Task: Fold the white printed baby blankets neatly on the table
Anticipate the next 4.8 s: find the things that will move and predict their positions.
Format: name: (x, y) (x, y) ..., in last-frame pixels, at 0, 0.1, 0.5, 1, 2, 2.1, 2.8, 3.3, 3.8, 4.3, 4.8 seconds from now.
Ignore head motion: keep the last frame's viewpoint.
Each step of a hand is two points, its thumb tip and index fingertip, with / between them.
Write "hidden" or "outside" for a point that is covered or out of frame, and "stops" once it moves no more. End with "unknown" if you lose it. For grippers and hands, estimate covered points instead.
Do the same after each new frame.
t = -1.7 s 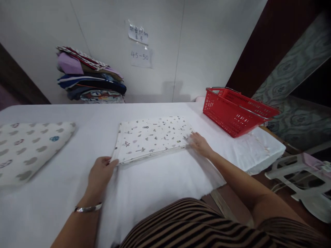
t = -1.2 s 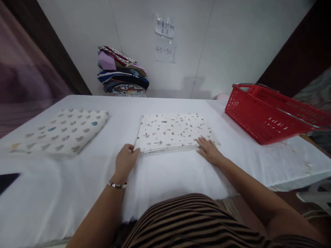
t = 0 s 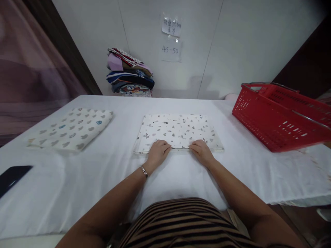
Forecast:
left hand: (171, 147)/(172, 149) (171, 148)/(171, 149) (171, 148)/(171, 148) (171, 147)/(170, 149) (168, 148)/(172, 149) (169, 150)/(173, 149) (180, 148)/(180, 150) (180, 151)/(182, 150) (182, 151)/(183, 149) (178, 151)/(182, 148) (164, 149)/(167, 147)

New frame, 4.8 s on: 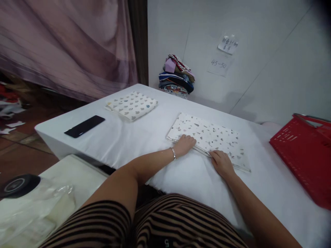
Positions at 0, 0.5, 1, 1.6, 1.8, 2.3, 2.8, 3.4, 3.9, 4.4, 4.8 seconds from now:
white baby blanket with small prints: (208, 138) (207, 135) (206, 133) (202, 134) stops
left hand: (191, 144)/(193, 144) (175, 138)/(181, 139) (173, 140)/(180, 139) (187, 129)/(184, 123) (192, 123)/(190, 118) (191, 122)/(189, 117) (190, 122)/(188, 117) (191, 122)/(188, 116) (191, 129)/(190, 122) (189, 132)/(188, 125) (185, 141)/(187, 132)
right hand: (213, 157)/(209, 153) (210, 155)/(204, 149) (206, 156)/(201, 146) (197, 128)/(199, 124) (196, 125)/(198, 122) (216, 131)/(218, 128) (224, 132)/(227, 130) (210, 131)/(211, 125) (204, 138)/(205, 132) (211, 140)/(211, 135) (229, 152)/(231, 147)

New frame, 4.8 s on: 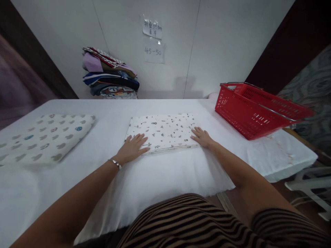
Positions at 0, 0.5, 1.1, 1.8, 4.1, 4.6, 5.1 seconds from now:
white baby blanket with small prints: (162, 133) (162, 133) (165, 135) (166, 133) (180, 128) (184, 127) (186, 125)
left hand: (148, 149)/(147, 138) (146, 147)/(145, 137) (130, 143)/(126, 142) (130, 144)/(128, 143) (174, 111)/(170, 114) unknown
right hand: (191, 137)/(192, 130) (193, 136)/(193, 131) (182, 135)/(182, 129) (148, 126)/(150, 121) (178, 110)/(170, 111) unknown

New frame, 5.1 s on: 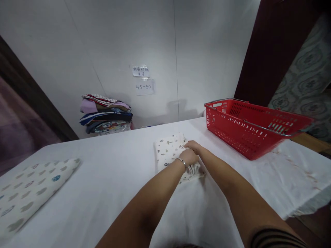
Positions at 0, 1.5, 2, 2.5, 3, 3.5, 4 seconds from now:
white baby blanket with small prints: (175, 156) (168, 161) (153, 167) (147, 167) stops
left hand: (197, 157)/(195, 158) (155, 160)/(151, 155) (134, 174)/(135, 171) (149, 196)/(147, 189) (150, 193)/(147, 191) (154, 189)/(152, 185) (148, 194)/(154, 185)
right hand: (183, 147)/(183, 147) (179, 156)/(183, 153) (176, 146)/(177, 147) (171, 153)/(175, 152) (171, 151)/(175, 152) (170, 150)/(173, 151) (172, 152)/(174, 153)

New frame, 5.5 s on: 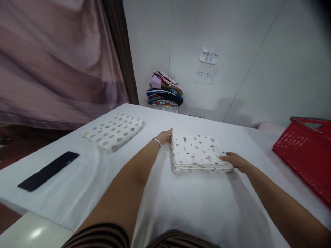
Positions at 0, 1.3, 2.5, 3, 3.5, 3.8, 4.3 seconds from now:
left hand: (175, 132)/(174, 135) (171, 137)/(175, 135) (178, 167)/(173, 171) stops
right hand: (219, 157)/(222, 154) (217, 154)/(224, 155) (181, 161)/(179, 165) (181, 162)/(180, 165) (178, 163)/(177, 164) (180, 160)/(181, 165) (179, 160)/(180, 164)

